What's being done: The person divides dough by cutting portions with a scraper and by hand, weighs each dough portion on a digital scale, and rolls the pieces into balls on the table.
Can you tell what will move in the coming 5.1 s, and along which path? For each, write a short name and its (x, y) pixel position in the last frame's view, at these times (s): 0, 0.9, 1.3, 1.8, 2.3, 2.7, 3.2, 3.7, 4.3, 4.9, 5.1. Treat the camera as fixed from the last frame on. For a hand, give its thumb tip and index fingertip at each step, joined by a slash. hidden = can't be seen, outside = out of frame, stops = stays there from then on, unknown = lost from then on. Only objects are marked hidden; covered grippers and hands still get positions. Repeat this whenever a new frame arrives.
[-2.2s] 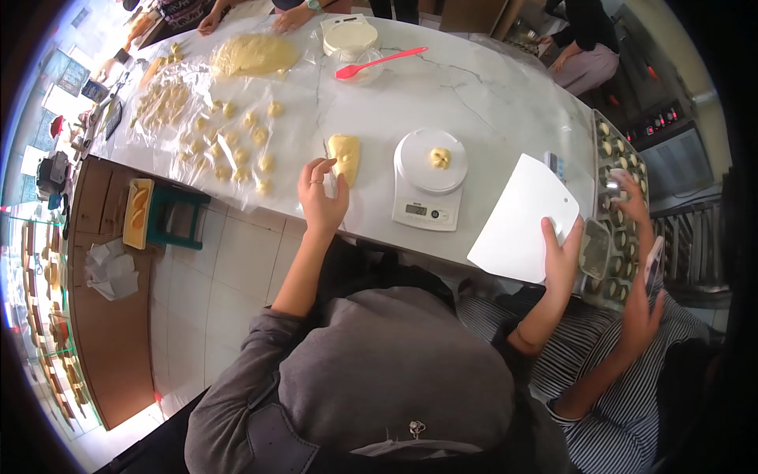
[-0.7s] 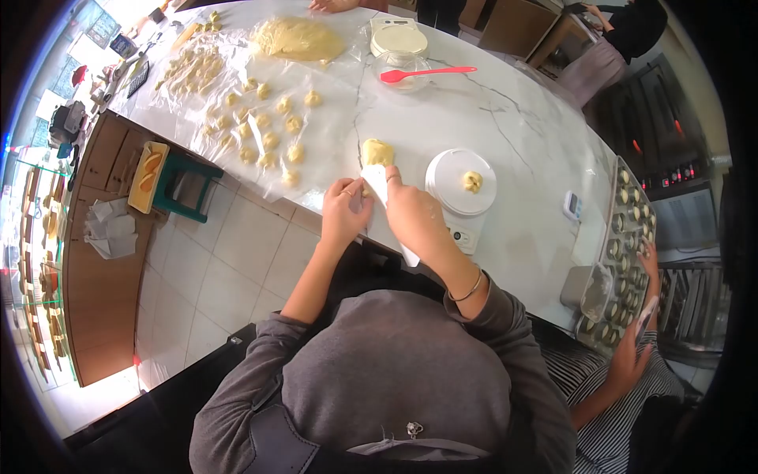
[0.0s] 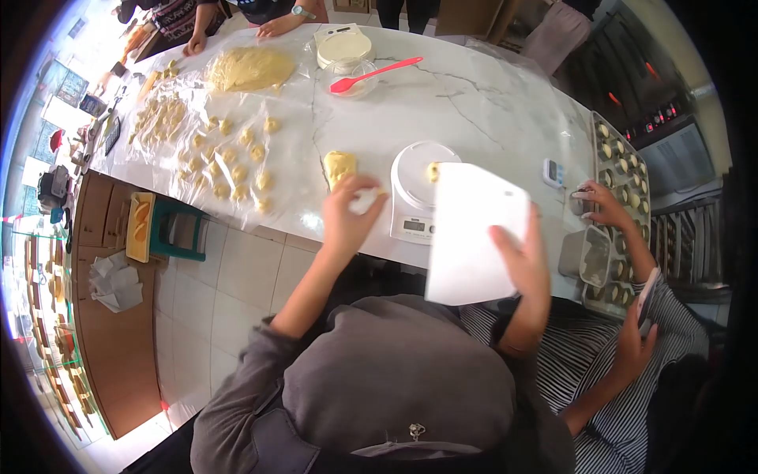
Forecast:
white plastic dough scraper: (474, 233) (522, 231) (524, 231) (527, 231) (524, 231) (511, 234) (370, 226) (350, 227) (430, 208) (538, 255) (538, 247)
left hand: (383, 196)/(375, 188) (396, 174)/(401, 152) (391, 169)/(393, 150) (390, 166)/(393, 149) (382, 169)/(385, 153) (341, 197)/(329, 189) (332, 208)/(328, 200) (327, 210)/(325, 204) (357, 202)/(349, 200) (428, 175)/(434, 169) (423, 173)/(433, 157)
right hand: (493, 226)/(511, 197) (545, 229)/(561, 208) unknown

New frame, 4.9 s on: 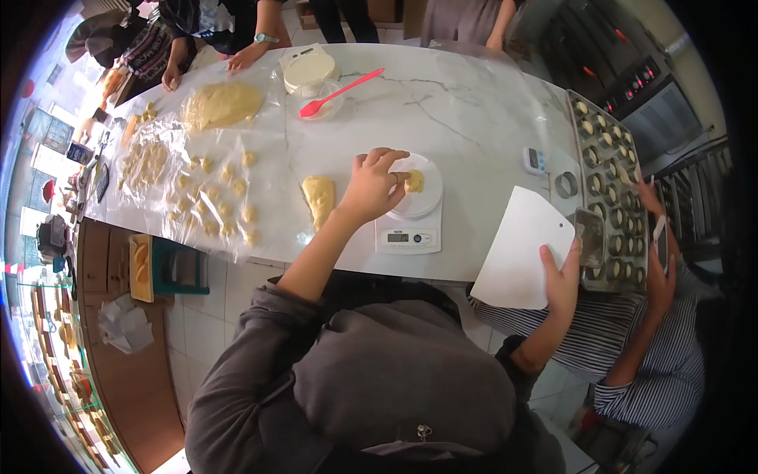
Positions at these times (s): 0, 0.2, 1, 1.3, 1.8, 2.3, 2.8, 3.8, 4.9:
white plastic dough scraper: (525, 249) (523, 241) (518, 237) (519, 238) (515, 233) (505, 236) (474, 206) (483, 206) (490, 213)
small dough portion: (413, 181) (413, 181) (413, 181) (413, 181) (413, 181) (331, 205) (265, 226) hidden (254, 189)
left hand: (402, 186)/(407, 180) (397, 184)/(405, 167) (362, 175)/(370, 159) (362, 174)/(369, 158) (337, 176)/(335, 163) (406, 187)/(405, 178) (279, 241)/(270, 215) (289, 240)/(276, 221) (271, 190)/(272, 183)
right hand: (547, 247)/(562, 230) (547, 239)/(562, 220) (541, 233)/(554, 215) (542, 233)/(555, 216) (538, 228)/(552, 208) (526, 228)/(542, 206) (496, 193)/(511, 169) (506, 195)/(519, 174) (511, 205)/(526, 184)

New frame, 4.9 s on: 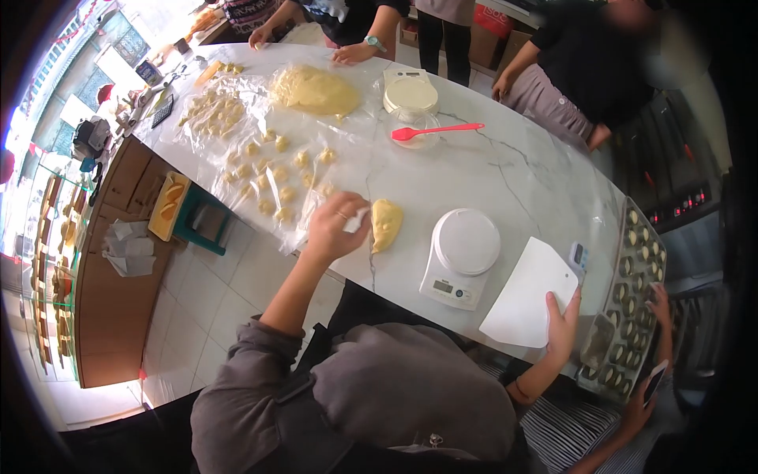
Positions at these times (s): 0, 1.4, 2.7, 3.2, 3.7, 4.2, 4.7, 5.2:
white plastic dough scraper: (531, 295) (382, 237) (368, 227) (373, 247) (423, 249) (501, 279) (530, 284) (541, 286)
wedge-shaped dough slab: (385, 223) (370, 233) (362, 229) (369, 227) (377, 226) stops
small dough portion: hidden hidden hidden (357, 230) (367, 211) (405, 223) (469, 231) (475, 239)
left hand: (355, 205)/(359, 199) (371, 251)/(367, 212) (357, 235)/(361, 218) (354, 235)/(361, 222) (365, 217)/(373, 192) (403, 229)/(410, 210) (459, 238)/(467, 227) (461, 245)/(477, 229)
right hand: (551, 295)/(569, 279) (387, 236)/(400, 212) (375, 215)/(387, 197) (381, 239)/(404, 218) (435, 246)/(464, 232) (519, 283)/(548, 276) (553, 289)/(579, 283) (561, 290)/(580, 280)

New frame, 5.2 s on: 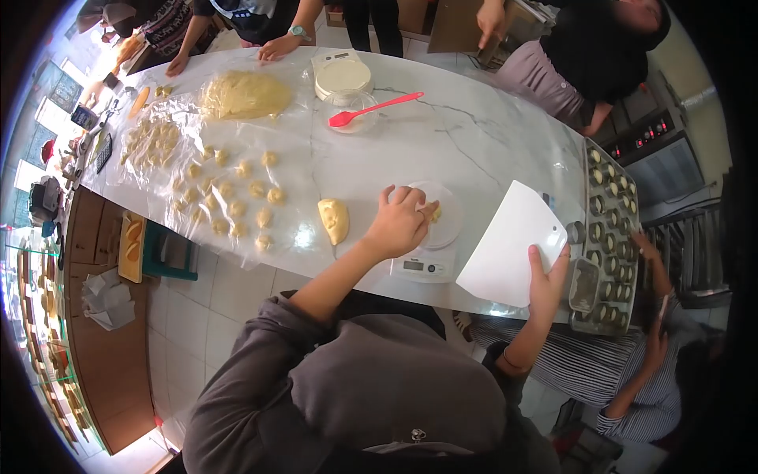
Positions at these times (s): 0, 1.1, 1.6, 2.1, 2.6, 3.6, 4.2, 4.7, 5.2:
white plastic dough scraper: (513, 246) (507, 280) (505, 276) (487, 263) (487, 261) (168, 260) (108, 214) (98, 199) (98, 193)
white digital scale: (428, 235) (428, 235) (428, 235) (424, 237) (421, 241) (136, 274) (91, 232) (86, 199) (91, 188)
small dough portion: (435, 212) (427, 209) (427, 209) (427, 209) (428, 215) (126, 254) (87, 220) (85, 185) (91, 175)
left hand: (422, 222)/(435, 202) (385, 244)/(380, 230) (392, 242)/(383, 226) (399, 217)/(395, 223) (395, 217)/(389, 220) (119, 277)/(130, 277) (81, 239)/(88, 239) (80, 194)/(85, 197) (86, 183)/(92, 186)
right hand: (535, 247)/(553, 233) (497, 239)/(473, 229) (491, 238)/(473, 231) (470, 221)/(459, 225) (468, 229)/(466, 240) (145, 238)/(155, 243) (96, 204)/(104, 208) (92, 185)/(95, 192) (96, 174)/(97, 182)

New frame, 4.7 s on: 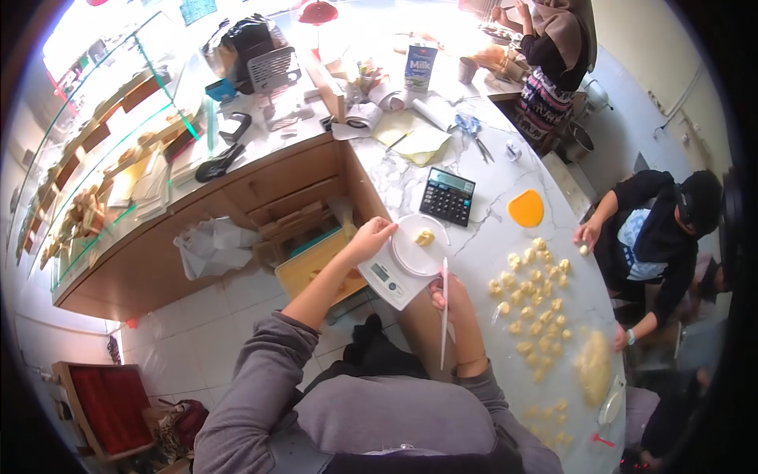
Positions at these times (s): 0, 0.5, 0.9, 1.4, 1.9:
white plastic dough scraper: (444, 312) (441, 290) (446, 287) (453, 260) (496, 318)
white digital scale: (407, 260) (416, 240) (424, 239) (433, 221) (440, 222)
small dough portion: (424, 237) (431, 221) (438, 222) (444, 206) (451, 205)
left hand: (397, 227)/(390, 231) (406, 209)/(400, 213) (413, 210)/(410, 214) (423, 197)/(419, 200) (402, 206)/(402, 206)
right hand: (444, 267)/(436, 279) (449, 247)/(440, 258) (457, 246)/(448, 257) (465, 228)/(455, 236) (515, 286)/(502, 278)

